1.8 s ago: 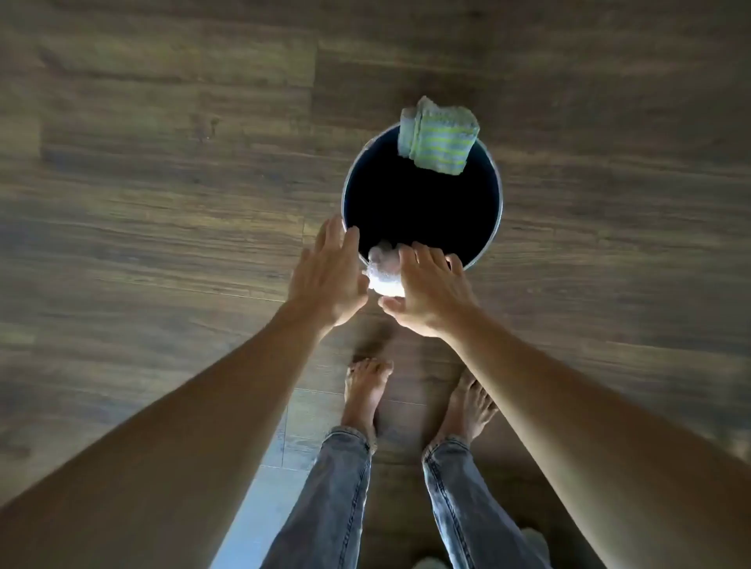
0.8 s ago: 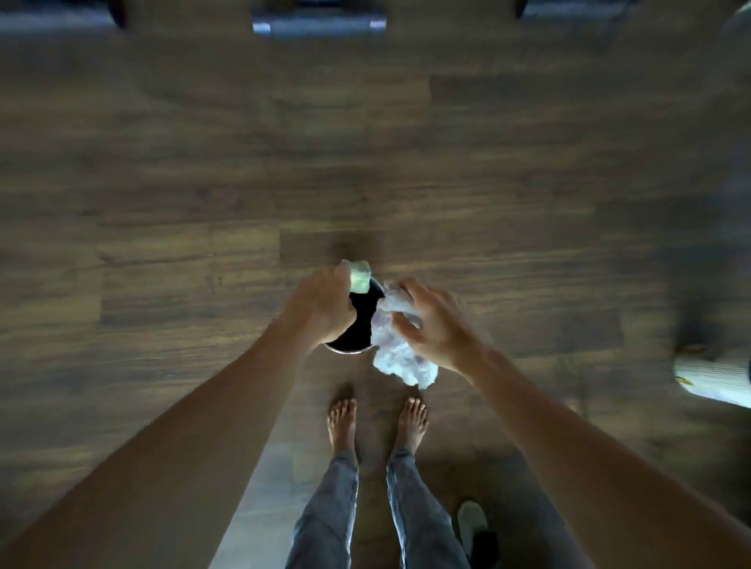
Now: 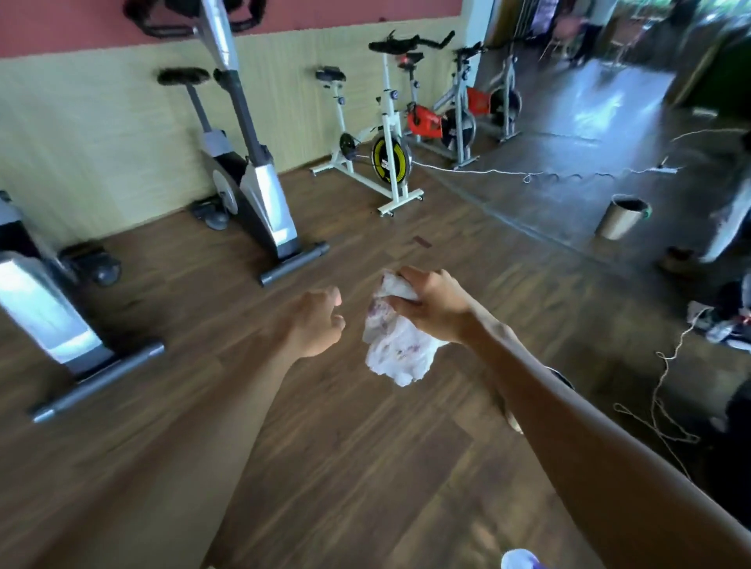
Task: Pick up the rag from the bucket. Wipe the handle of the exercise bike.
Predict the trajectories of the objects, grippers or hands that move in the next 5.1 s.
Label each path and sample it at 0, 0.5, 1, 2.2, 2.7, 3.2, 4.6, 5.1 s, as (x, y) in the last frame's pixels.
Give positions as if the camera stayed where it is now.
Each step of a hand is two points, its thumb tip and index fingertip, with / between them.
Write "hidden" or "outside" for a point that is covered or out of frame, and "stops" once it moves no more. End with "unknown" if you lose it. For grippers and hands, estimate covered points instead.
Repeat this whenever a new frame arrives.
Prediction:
pale pinkish-white rag: (399, 336) (440, 192) (438, 130) (376, 71) (341, 53) (288, 32) outside outside
left hand: (338, 317)/(335, 301) (401, 185)/(399, 180) (407, 127)/(407, 127) (356, 72)/(353, 72) (320, 60)/(317, 62) (280, 22)/(284, 29) outside outside
right hand: (386, 297)/(393, 285) (439, 167)/(443, 162) (437, 108)/(442, 108) (372, 58)/(368, 55) (334, 41)/(338, 40) (281, 21)/(281, 26) outside outside

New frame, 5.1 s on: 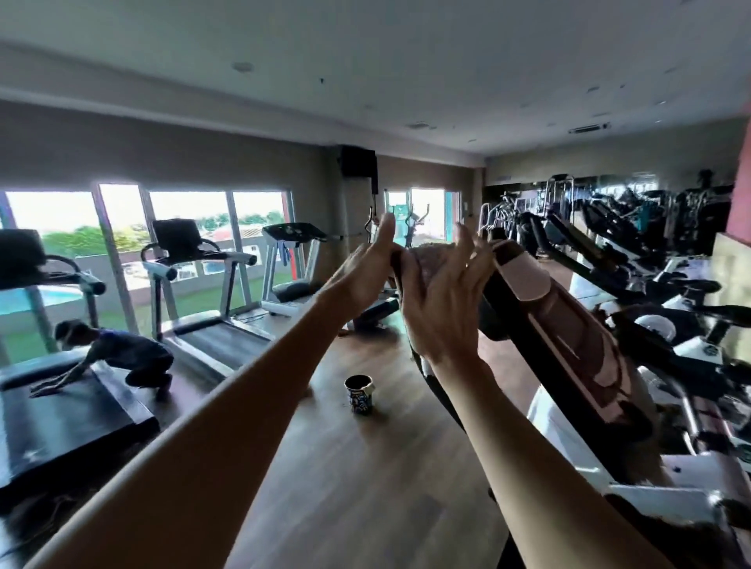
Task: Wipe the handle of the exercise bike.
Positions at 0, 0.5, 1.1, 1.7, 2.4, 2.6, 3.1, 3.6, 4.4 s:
pale pinkish-white rag: (432, 263) (419, 310) (405, 278) (394, 280) (418, 334) (413, 279) (422, 345) (407, 335) (407, 301)
left hand: (399, 208)/(423, 276) (405, 213)/(419, 276) (370, 205)/(419, 250) (357, 204)/(417, 251) (376, 208)/(421, 256) (373, 225)/(420, 255) (383, 240)/(417, 258) (389, 249)/(418, 260) (389, 245)/(424, 252)
right hand: (406, 252)/(456, 227) (398, 295)/(442, 277) (396, 275)/(438, 246) (393, 284)/(433, 247) (416, 344)/(453, 307) (402, 277)/(451, 250) (419, 348)/(457, 314) (412, 364)/(436, 302) (397, 328)/(430, 284)

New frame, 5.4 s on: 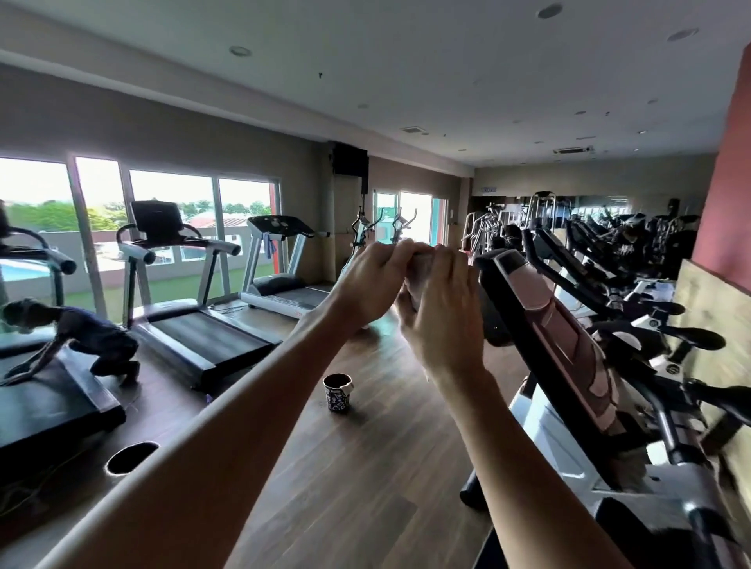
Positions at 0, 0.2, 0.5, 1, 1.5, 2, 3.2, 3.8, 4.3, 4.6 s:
pale pinkish-white rag: (419, 275) (426, 326) (429, 329) (422, 341) (413, 330) (402, 295) (419, 303) (428, 331) (426, 317) (428, 329)
left hand: (411, 239)/(436, 252) (412, 231)/(436, 252) (413, 227)/(434, 260) (465, 241)/(487, 271) (452, 240)/(489, 274) (419, 231)/(461, 267) (425, 242)/(453, 281) (403, 239)/(438, 258) (396, 240)/(426, 281) (415, 247)/(438, 289)
right hand: (397, 299)/(439, 258) (416, 352)/(447, 309) (405, 333)/(456, 283) (415, 339)/(454, 294) (414, 332)/(437, 295) (399, 298)/(408, 274) (429, 307)/(381, 272) (443, 332)/(395, 307) (443, 320)/(382, 294) unknown

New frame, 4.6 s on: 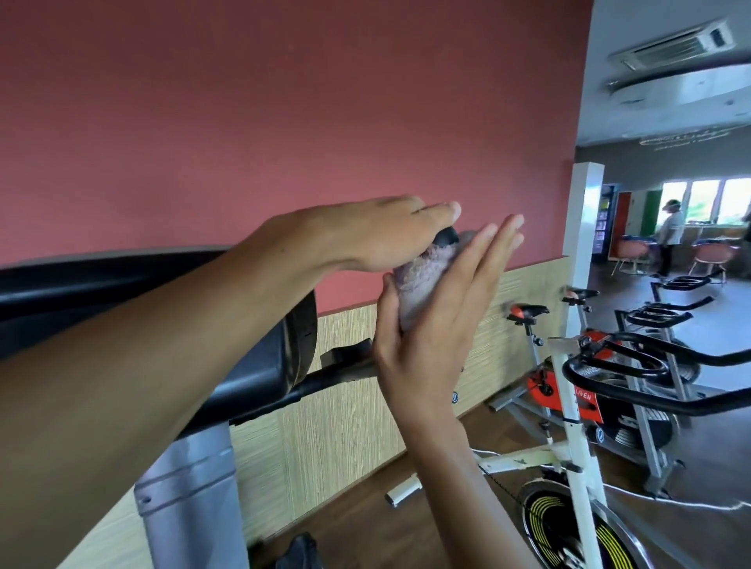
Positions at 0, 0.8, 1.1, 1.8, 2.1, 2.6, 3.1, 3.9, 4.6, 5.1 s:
pale pinkish-white rag: (417, 326) (413, 355) (447, 404) (429, 358) (406, 360) (402, 375) (413, 372) (378, 380) (366, 361) (354, 377)
left hand: (453, 206)/(434, 242) (463, 205)/(454, 248) (450, 206)/(455, 225) (447, 263)/(450, 222) (441, 272)/(423, 246) (426, 300)/(386, 283) (413, 303)/(440, 315) (407, 302)/(410, 332) (418, 344)/(381, 316) (379, 357)/(361, 324)

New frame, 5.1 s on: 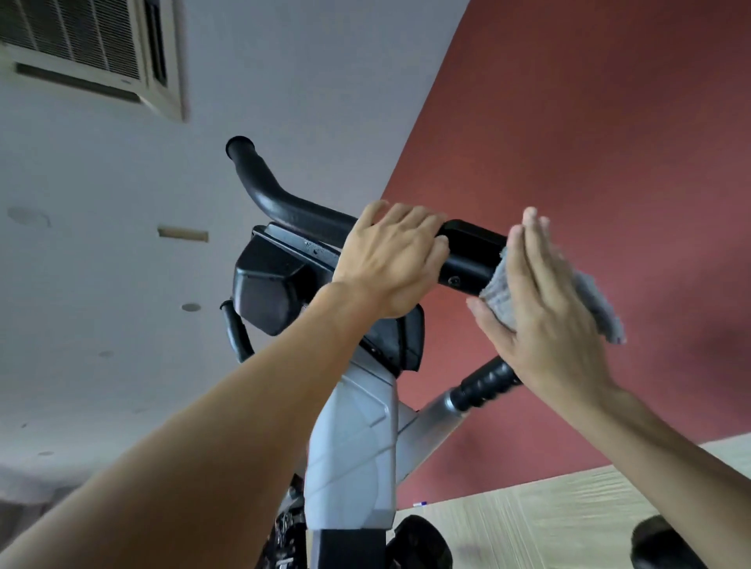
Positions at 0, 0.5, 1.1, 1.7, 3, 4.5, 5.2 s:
pale pinkish-white rag: (528, 293) (550, 342) (557, 363) (526, 301) (463, 267) (412, 165) (327, 192)
left hand: (440, 232)/(439, 214) (492, 239)/(477, 224) (494, 234)/(478, 222) (493, 236)/(487, 217) (348, 232)/(351, 187) (328, 204)/(308, 217) (277, 181)/(273, 201)
right hand: (472, 290)/(524, 225) (512, 331)/(579, 281) (537, 314)/(530, 304) (499, 281)/(528, 240) (401, 269)/(428, 190) (375, 158)/(379, 180) (324, 165)/(303, 202)

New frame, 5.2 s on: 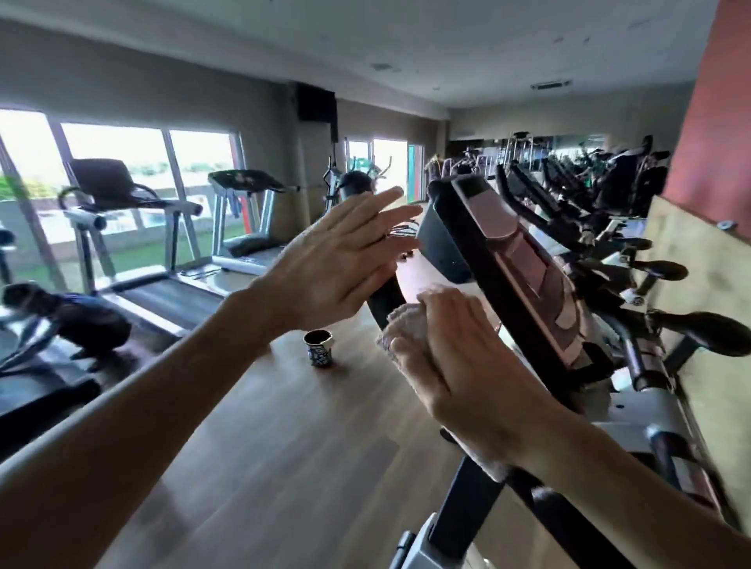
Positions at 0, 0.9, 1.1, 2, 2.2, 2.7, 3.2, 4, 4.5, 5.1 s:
pale pinkish-white rag: (417, 346) (441, 390) (418, 360) (453, 403) (417, 363) (438, 384) (465, 403) (554, 435) (576, 462) (558, 460)
left hand: (391, 258)/(408, 240) (393, 250)/(404, 229) (390, 249)/(400, 230) (387, 248)/(394, 233) (387, 248)/(392, 233) (386, 242)/(392, 234) (385, 238)/(386, 240) (461, 331)/(441, 346) stops
right hand: (398, 339)/(412, 310) (403, 374)/(445, 288) (370, 313)/(412, 250) (424, 406)/(448, 306) (380, 329)/(412, 257) (400, 348)/(419, 278) (443, 407)/(438, 361) (544, 458)/(534, 396) (573, 478)/(540, 451) (571, 477)/(519, 406)

